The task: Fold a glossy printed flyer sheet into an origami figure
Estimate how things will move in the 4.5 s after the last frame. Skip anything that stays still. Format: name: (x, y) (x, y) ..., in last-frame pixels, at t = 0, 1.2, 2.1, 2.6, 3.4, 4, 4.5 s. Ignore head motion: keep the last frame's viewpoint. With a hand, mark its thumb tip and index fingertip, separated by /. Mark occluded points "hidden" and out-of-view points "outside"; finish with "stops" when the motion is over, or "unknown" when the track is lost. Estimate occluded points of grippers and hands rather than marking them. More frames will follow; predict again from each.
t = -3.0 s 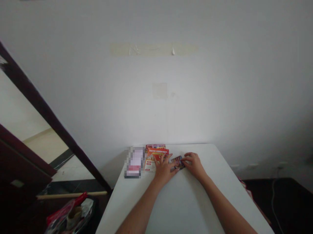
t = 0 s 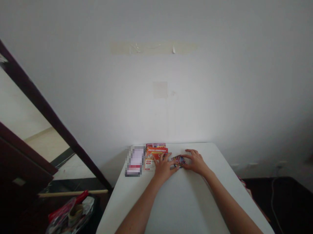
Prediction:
right hand: (183, 165)/(181, 156) (183, 162)/(184, 160) (181, 166)/(184, 159) (181, 165)/(184, 159) (183, 163)/(183, 158) (183, 161)/(183, 157) (185, 156)/(184, 156)

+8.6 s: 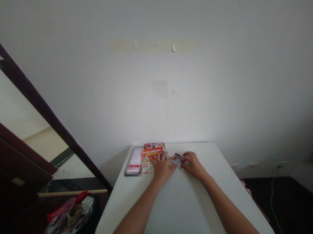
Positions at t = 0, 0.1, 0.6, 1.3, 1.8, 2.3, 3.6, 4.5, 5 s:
left hand: (176, 165)/(175, 157) (176, 166)/(175, 157) (175, 165)/(177, 159) (179, 170)/(179, 161) (179, 173)/(177, 159) (179, 173)/(178, 159) (180, 171)/(177, 161) stops
right hand: (182, 165)/(181, 163) (182, 165)/(181, 162) (188, 164)/(180, 160) (182, 161)/(182, 161) (182, 161)/(183, 161) (182, 161)/(183, 161) (182, 161)/(182, 161) (182, 160)/(183, 160) (182, 158)/(183, 157)

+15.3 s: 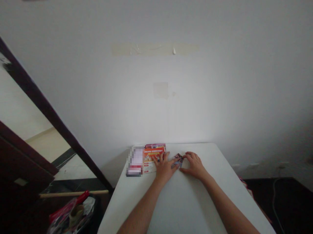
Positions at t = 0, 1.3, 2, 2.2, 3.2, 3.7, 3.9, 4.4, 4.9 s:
left hand: (179, 165)/(178, 158) (177, 166)/(177, 158) (178, 166)/(176, 164) (177, 166)/(176, 165) (178, 166)/(177, 160) stops
right hand: (182, 169)/(182, 158) (184, 162)/(181, 157) (183, 162)/(179, 161) (184, 163)/(180, 163) (183, 163)/(181, 164) (182, 163)/(181, 164) (182, 164)/(182, 163) (182, 162)/(183, 161) (182, 161)/(183, 161)

